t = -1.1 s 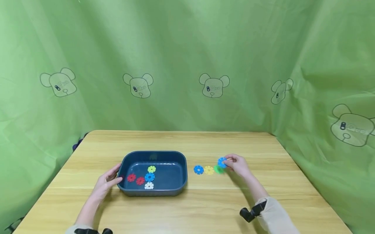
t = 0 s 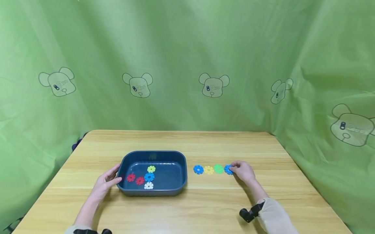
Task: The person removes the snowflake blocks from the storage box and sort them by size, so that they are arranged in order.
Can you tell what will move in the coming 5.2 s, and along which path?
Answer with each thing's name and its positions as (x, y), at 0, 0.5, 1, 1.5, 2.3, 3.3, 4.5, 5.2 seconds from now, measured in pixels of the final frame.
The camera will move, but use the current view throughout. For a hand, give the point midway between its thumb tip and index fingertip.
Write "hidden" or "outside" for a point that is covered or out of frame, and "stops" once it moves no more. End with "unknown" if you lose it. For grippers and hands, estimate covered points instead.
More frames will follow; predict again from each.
lighter blue snowflake block: (149, 177) (149, 177) (149, 177) (149, 177) (149, 177) (149, 178) (155, 169) (185, 156)
right hand: (239, 167) (241, 166) (233, 156) (205, 148) (164, 159) (158, 175) (166, 165) (196, 154)

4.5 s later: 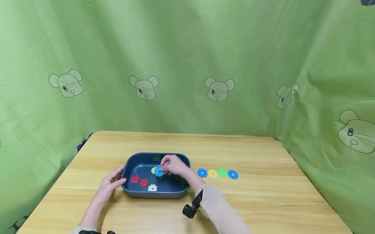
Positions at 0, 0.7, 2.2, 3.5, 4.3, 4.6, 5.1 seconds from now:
lighter blue snowflake block: (159, 171) (190, 159) (246, 174) stops
right hand: (170, 167) (201, 157) (256, 171) (255, 169) (226, 155) (208, 154) (175, 163)

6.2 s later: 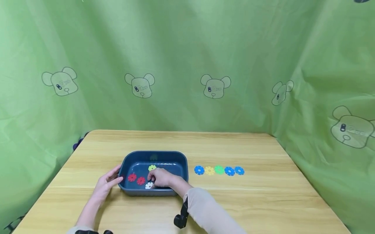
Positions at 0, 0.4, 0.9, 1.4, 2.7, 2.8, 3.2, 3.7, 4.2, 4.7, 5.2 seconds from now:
white snowflake block: (150, 185) (152, 182) (157, 178) (165, 167) (238, 167) (242, 167) (249, 168) stops
right hand: (159, 184) (161, 181) (167, 175) (175, 164) (247, 165) (251, 166) (258, 167) (259, 169) (259, 168) (258, 164) (237, 151)

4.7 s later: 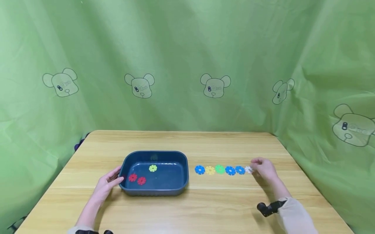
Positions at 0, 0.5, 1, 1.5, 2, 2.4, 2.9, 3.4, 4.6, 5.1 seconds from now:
red snowflake block: (142, 181) (142, 181) (142, 181) (142, 181) (142, 181) (142, 181) (141, 180) (142, 180) (171, 157) (204, 153)
right hand: (259, 163) (237, 151) (207, 148) (175, 156) (157, 165) (150, 172) (150, 177) (153, 179) (180, 156) (212, 151)

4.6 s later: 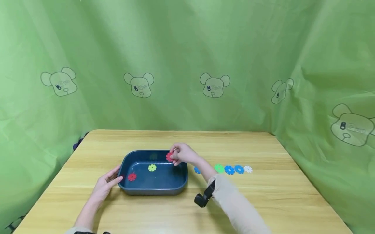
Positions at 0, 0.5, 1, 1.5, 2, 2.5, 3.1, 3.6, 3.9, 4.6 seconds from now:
red snowflake block: (171, 157) (203, 153) (231, 158) (251, 162) (257, 168) stops
right hand: (180, 155) (211, 151) (239, 155) (258, 159) (267, 166) (266, 167) (267, 166) (258, 156) (241, 149) (193, 147)

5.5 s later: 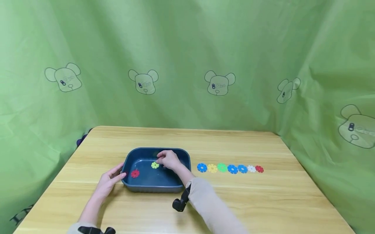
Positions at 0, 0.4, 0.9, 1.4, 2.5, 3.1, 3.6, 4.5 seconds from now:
yellow-green snowflake block: (155, 165) (155, 165) (155, 169) (157, 170) (182, 162) (225, 163) (252, 165) (269, 169)
right hand: (166, 159) (164, 162) (164, 168) (167, 167) (192, 159) (235, 161) (263, 162) (280, 168)

